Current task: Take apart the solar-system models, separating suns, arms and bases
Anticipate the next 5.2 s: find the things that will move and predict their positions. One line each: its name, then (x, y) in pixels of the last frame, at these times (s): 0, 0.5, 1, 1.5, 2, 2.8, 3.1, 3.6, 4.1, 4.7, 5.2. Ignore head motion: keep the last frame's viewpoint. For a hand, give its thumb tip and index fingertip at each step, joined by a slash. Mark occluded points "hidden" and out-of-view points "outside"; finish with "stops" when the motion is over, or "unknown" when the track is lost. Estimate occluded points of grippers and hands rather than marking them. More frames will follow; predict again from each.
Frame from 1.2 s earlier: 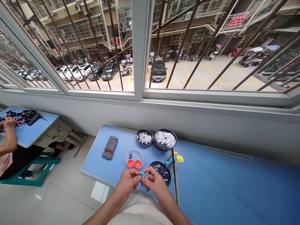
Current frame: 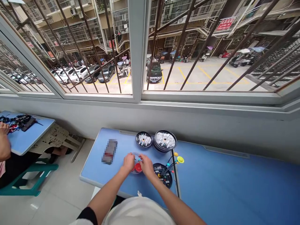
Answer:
black arm with small red planet: (171, 172) (171, 172) (171, 170) (169, 174) (157, 176) (169, 161) (152, 173) (145, 177) (139, 157) hidden hidden
left hand: (132, 160)/(135, 160) (140, 161)/(141, 163) (162, 175)/(163, 175) (160, 181)/(162, 182) (159, 185)/(156, 191) (150, 179)/(147, 184) (153, 176)/(150, 177) (144, 180)/(146, 185) (133, 159)/(136, 160) (152, 171)/(153, 168) (164, 174)/(165, 174)
right hand: (141, 162)/(137, 159) (158, 186)/(155, 188) (164, 188)/(159, 179) (163, 182)/(160, 181) (153, 178)/(155, 185) (164, 163)/(163, 168) (149, 180)/(147, 188) (145, 174)/(146, 176) (141, 161)/(137, 159) (159, 189)/(154, 186) (160, 187)/(158, 176)

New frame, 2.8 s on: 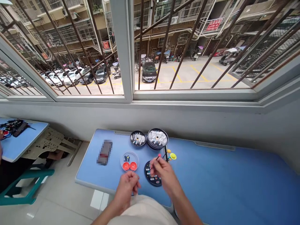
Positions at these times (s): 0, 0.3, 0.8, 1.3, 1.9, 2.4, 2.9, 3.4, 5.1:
black round model base: (152, 174) (152, 174) (152, 174) (152, 174) (156, 172) (158, 169) stops
black arm with small red planet: (158, 157) (142, 170) (137, 174) (133, 156) hidden hidden hidden hidden hidden
black arm with teal planet: (161, 163) (161, 163) (161, 163) (161, 163) (161, 163) (160, 165) (156, 170) (145, 170) (144, 179)
left hand: (141, 176)/(139, 182) (143, 173)/(142, 174) (137, 178)/(139, 183) (128, 158)/(131, 160) (146, 169)/(147, 166) (158, 172)/(158, 172) (150, 183)/(152, 183) (146, 177)/(144, 185) (136, 179)/(138, 182)
right hand: (154, 161)/(154, 166) (140, 178)/(139, 185) (138, 172)/(139, 174) (135, 160)/(131, 158) (153, 186)/(148, 184) (155, 184)/(152, 173) (155, 176)/(153, 175) (140, 173)/(144, 177) unknown

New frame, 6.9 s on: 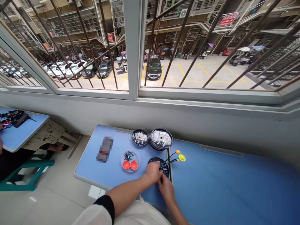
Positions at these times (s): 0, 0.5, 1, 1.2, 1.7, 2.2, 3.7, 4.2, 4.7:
black arm with small orange planet: (175, 161) (175, 161) (175, 161) (183, 162) (182, 164) (182, 162) (159, 170) (157, 164) (139, 169)
left hand: (160, 170)/(160, 169) (161, 170)/(162, 169) (161, 168)/(163, 169) (162, 168)/(163, 169) (163, 169)/(163, 169) (162, 168)/(164, 166) (152, 182)/(152, 188) (141, 173)/(139, 177) (138, 171)/(137, 177)
right hand: (159, 178)/(157, 173) (159, 178)/(158, 172) (159, 174)/(156, 171) (159, 174)/(157, 172) (159, 174)/(157, 175) (159, 172)/(157, 173) (152, 172)/(149, 176) (148, 167)/(148, 175) (138, 176)/(139, 180)

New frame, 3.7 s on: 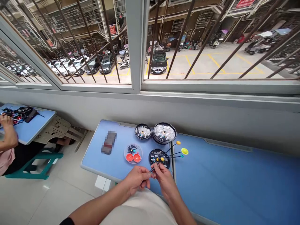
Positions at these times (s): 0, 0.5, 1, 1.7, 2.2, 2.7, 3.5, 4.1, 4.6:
black arm with small orange planet: (160, 161) (158, 155) (141, 159) (151, 157) (138, 148) hidden hidden hidden hidden
long black arm with teal planet: (179, 156) (179, 156) (179, 156) (179, 156) (179, 156) (179, 156) (184, 155) (174, 164) (156, 160)
left hand: (153, 172)/(154, 178) (143, 163)/(141, 168) (140, 162)/(139, 168) (122, 154)/(124, 157) (132, 149)/(134, 150) (154, 160)/(155, 156) (162, 158)/(163, 158) (161, 172)/(158, 171) (151, 168)/(147, 175)
right hand: (154, 163)/(151, 167) (150, 158)/(150, 166) (140, 167)/(141, 170) (149, 158)/(148, 162) (139, 152)/(136, 148) (160, 170)/(155, 165) (160, 169)/(156, 165) (164, 163)/(160, 166) (148, 160)/(148, 165)

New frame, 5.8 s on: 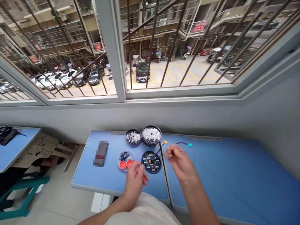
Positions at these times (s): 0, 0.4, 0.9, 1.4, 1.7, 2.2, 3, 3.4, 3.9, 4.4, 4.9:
long black arm with teal planet: (186, 144) (156, 165) (148, 177) (132, 158) (132, 159) (129, 156) hidden hidden hidden hidden hidden
black arm with yellow ringed planet: (172, 150) (172, 150) (172, 150) (172, 150) (172, 150) (172, 150) (172, 146) (164, 156) (194, 145) (152, 163) (150, 170)
left hand: (146, 166)/(145, 172) (152, 166)/(151, 172) (137, 175)/(135, 182) (125, 157)/(128, 157) (124, 155)/(128, 156) (152, 163)/(151, 161) (152, 168)/(153, 168) (156, 172)/(155, 176) (146, 167)/(147, 173) (144, 163)/(144, 168) (124, 170)/(127, 174)
right hand: (171, 146)/(172, 153) (148, 172)/(149, 185) (150, 171)/(151, 178) (131, 160)/(129, 158) (133, 161)/(130, 160) (155, 173)/(151, 167) (160, 164)/(155, 162) (152, 164)/(151, 168) (167, 151)/(169, 156) (141, 175)/(139, 175) (144, 168)/(146, 169)

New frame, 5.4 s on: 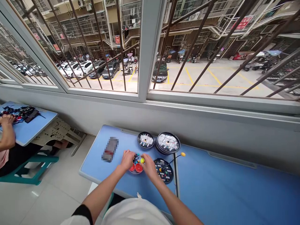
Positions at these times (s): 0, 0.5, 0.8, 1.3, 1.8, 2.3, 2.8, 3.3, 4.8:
black arm with large orange planet: (183, 154) (183, 154) (183, 154) (190, 154) (195, 174) (216, 187) (168, 180) (168, 181) (139, 160)
left hand: (133, 157)/(136, 160) (137, 156)/(140, 156) (159, 172)/(159, 167) (164, 169)/(166, 169) (161, 191)/(163, 192) (163, 193)/(160, 198) (160, 174)/(157, 175) (133, 168)/(134, 171) (149, 180)/(151, 179)
right hand: (142, 164)/(139, 159) (148, 170)/(145, 167) (166, 181)/(162, 175) (168, 181)/(163, 175) (178, 177)/(172, 175) (182, 170)/(179, 176) (147, 188)/(148, 202) (157, 174)/(156, 179) (162, 171)/(161, 172)

